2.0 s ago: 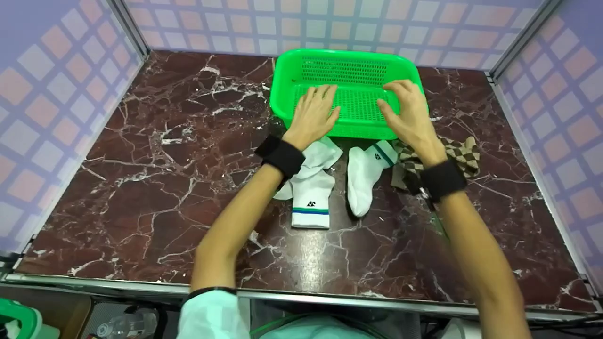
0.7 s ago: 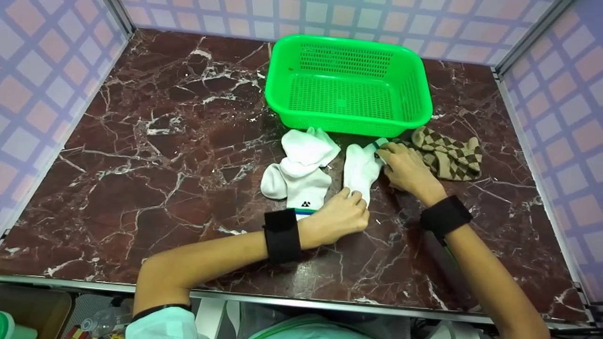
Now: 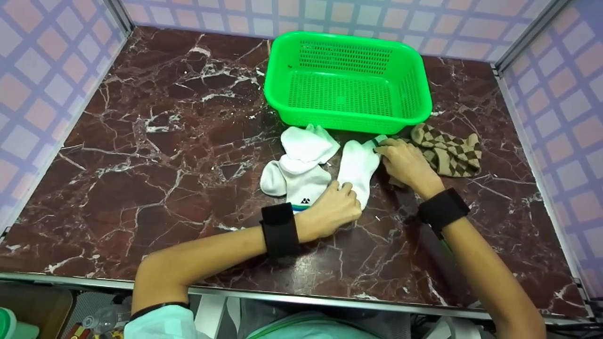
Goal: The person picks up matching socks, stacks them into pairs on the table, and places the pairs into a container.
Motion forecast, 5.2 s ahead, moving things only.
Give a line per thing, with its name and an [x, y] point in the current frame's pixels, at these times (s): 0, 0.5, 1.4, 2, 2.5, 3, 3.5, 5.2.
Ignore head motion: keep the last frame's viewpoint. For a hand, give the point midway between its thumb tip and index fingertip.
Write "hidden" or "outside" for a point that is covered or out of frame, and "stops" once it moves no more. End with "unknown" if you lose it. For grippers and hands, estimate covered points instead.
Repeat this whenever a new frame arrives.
white sock with blue-green striped cuff: [358, 167] [365, 155] [376, 164] [383, 212] [379, 217] [355, 220] stops
white sock with blue-green striped cuff: [302, 186] [302, 186] [302, 186] [302, 186] [302, 186] [302, 186] [302, 186] [286, 170]
left hand: [339, 204] [345, 166] [324, 133] [320, 200] [319, 206] [309, 186] [257, 158] [257, 155]
right hand: [376, 148] [381, 144] [431, 165] [429, 187] [416, 199] [413, 192] [354, 175] [335, 175]

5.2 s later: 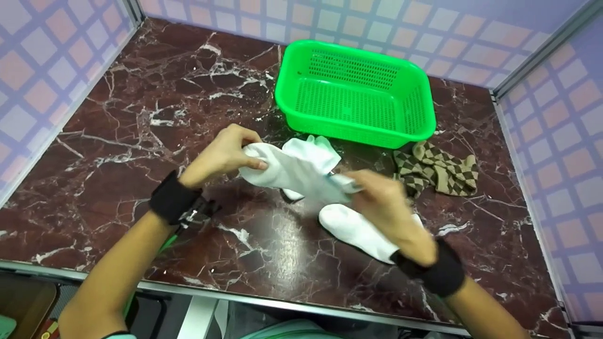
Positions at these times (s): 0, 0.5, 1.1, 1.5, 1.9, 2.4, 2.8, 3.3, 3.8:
white sock with blue-green striped cuff: [300, 176] [392, 175] [381, 227] [377, 233] [378, 234] [378, 235] [376, 240] [372, 225] hidden
left hand: [264, 158] [305, 149] [327, 197] [325, 203] [322, 188] [332, 206] [333, 211] [330, 190] unknown
right hand: [345, 185] [461, 163] [437, 215] [426, 219] [439, 215] [429, 221] [416, 225] [415, 210] unknown

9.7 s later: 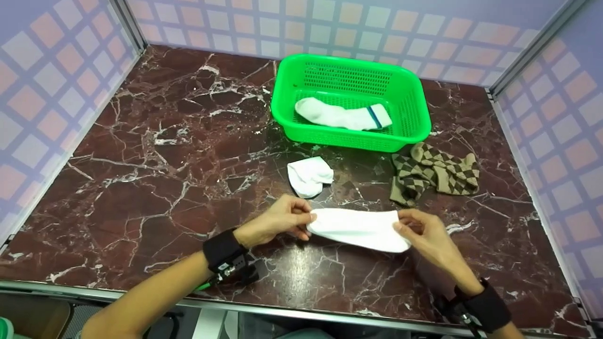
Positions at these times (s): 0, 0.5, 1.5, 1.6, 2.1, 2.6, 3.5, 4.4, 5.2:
white ankle sock: [309, 175] [309, 175] [309, 175] [309, 175] [303, 181] [302, 184] [351, 194] [363, 237] [364, 239]
left hand: [312, 216] [310, 223] [294, 174] [294, 170] [297, 172] [292, 167] [310, 168] [317, 219] [326, 222]
right hand: [392, 217] [385, 218] [356, 189] [345, 182] [309, 177] [316, 168] [386, 173] [388, 225] [385, 227]

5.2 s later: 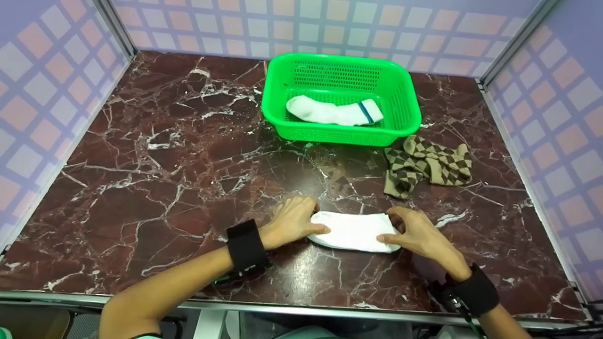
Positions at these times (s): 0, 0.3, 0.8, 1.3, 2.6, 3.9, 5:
white ankle sock: [354, 232] [353, 236] [354, 211] [360, 120] [329, 110] [324, 110] [324, 110]
left hand: [320, 218] [319, 226] [315, 210] [317, 111] [289, 87] [342, 121] [395, 177]
right hand: [379, 220] [376, 227] [381, 204] [394, 115] [360, 106] [377, 189] [395, 189]

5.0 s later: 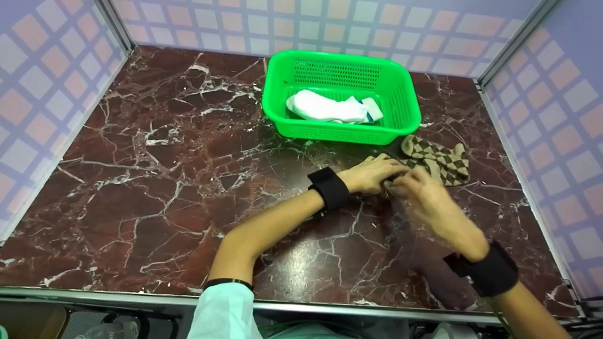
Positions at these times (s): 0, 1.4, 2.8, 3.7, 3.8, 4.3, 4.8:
brown argyle sock: [399, 173] [393, 132] [337, 199] [331, 200] [331, 199] [333, 198] [337, 201]
left hand: [395, 176] [335, 163] [292, 197] [324, 227] [322, 226] [317, 222] [320, 234]
right hand: [397, 187] [427, 97] [394, 195] [346, 207] [348, 207] [369, 203] [380, 203]

